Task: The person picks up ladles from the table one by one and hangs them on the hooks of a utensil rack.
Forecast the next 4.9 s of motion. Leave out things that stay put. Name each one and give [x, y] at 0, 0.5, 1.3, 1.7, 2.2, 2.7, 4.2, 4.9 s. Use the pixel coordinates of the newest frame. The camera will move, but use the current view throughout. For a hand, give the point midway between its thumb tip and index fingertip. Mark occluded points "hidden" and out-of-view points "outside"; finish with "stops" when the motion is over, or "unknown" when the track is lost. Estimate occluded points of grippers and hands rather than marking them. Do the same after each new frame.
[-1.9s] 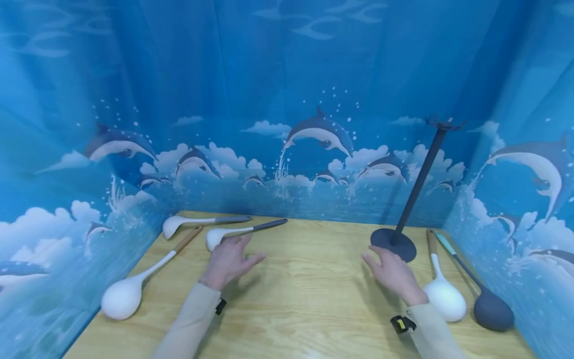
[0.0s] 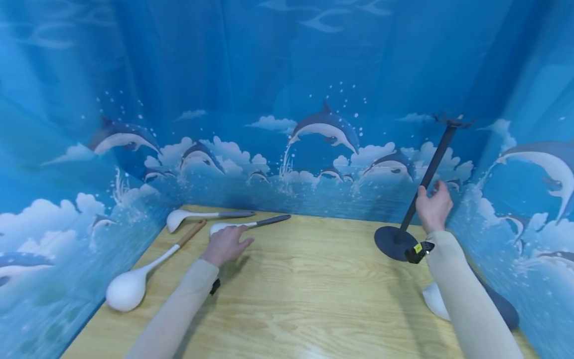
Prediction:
black utensil rack: [420, 190] [421, 189] [409, 193] [404, 195] [401, 197] [388, 199] [347, 208] [327, 211]
left hand: [250, 234] [251, 234] [247, 231] [242, 230] [236, 228] [233, 229] [235, 231] [241, 231]
right hand: [431, 181] [420, 183] [407, 187] [402, 189] [398, 189] [383, 193] [339, 205] [320, 210]

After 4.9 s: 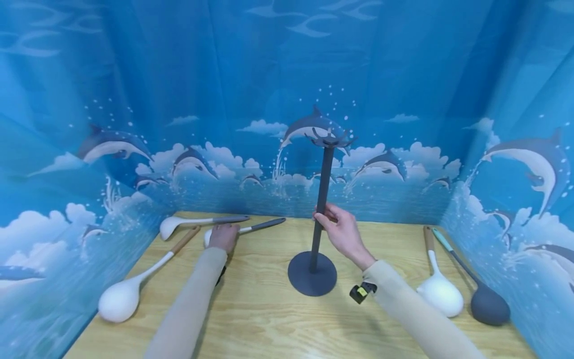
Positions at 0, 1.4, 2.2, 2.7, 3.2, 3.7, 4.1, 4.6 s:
white ladle with dark gray handle: [243, 230] [248, 215] [248, 208] [252, 203] [256, 198] [264, 192] [267, 184] [271, 179]
left hand: [235, 235] [244, 218] [245, 211] [251, 206] [256, 202] [265, 195] [268, 187] [273, 182]
right hand: [313, 211] [325, 181] [342, 136] [336, 136] [334, 138] [334, 141] stops

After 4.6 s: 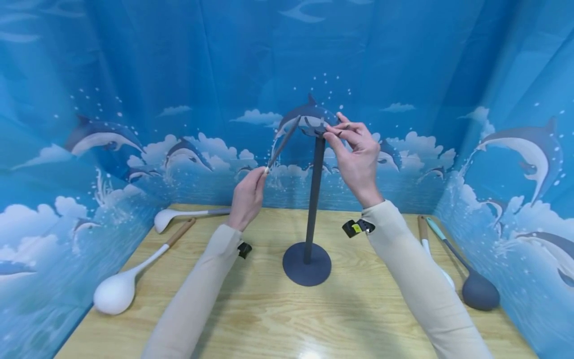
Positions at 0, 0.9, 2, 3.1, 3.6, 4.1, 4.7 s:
white ladle with dark gray handle: [265, 172] [273, 168] [294, 184] [305, 185] stops
left hand: [267, 174] [274, 171] [294, 192] [292, 199] [276, 207] [252, 207] [234, 210]

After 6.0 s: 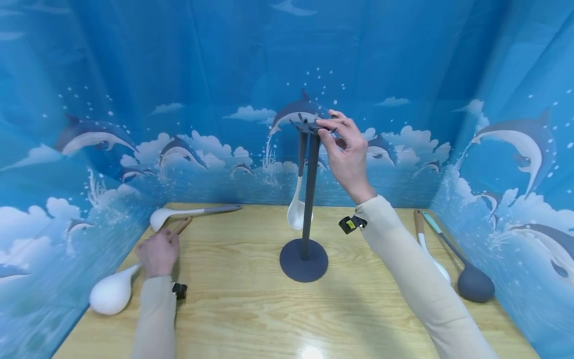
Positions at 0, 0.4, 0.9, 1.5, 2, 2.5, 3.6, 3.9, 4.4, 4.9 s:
white ladle with wooden handle: [139, 265] [139, 265] [142, 262] [144, 262] [151, 259] [162, 253] [174, 233] [176, 231] [182, 228] [193, 224]
left hand: [171, 234] [155, 249] [148, 262] [148, 263] [151, 257] [161, 249] [173, 230] [177, 228] [182, 225] [193, 220]

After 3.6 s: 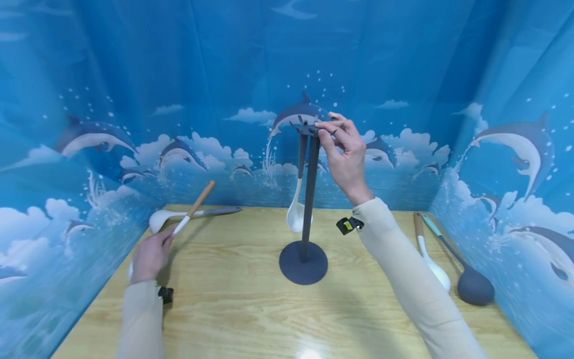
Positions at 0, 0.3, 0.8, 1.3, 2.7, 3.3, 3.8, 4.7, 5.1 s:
white ladle with wooden handle: [173, 234] [176, 233] [182, 230] [193, 225] [215, 202] [228, 195] [241, 187] [251, 184] [255, 188]
left hand: [173, 231] [176, 230] [182, 227] [193, 222] [215, 206] [230, 198] [243, 191] [253, 188] [256, 192]

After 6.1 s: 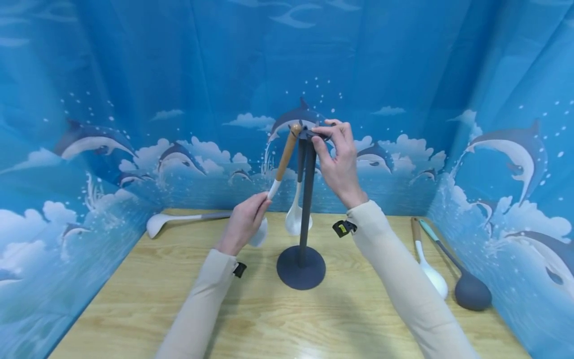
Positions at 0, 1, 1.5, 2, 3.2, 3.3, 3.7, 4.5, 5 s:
white ladle with wooden handle: [270, 196] [286, 198] [289, 197] [294, 194] stops
left hand: [270, 203] [287, 206] [287, 201] [274, 202] [220, 227] [215, 226] [198, 220] [190, 224] [187, 226]

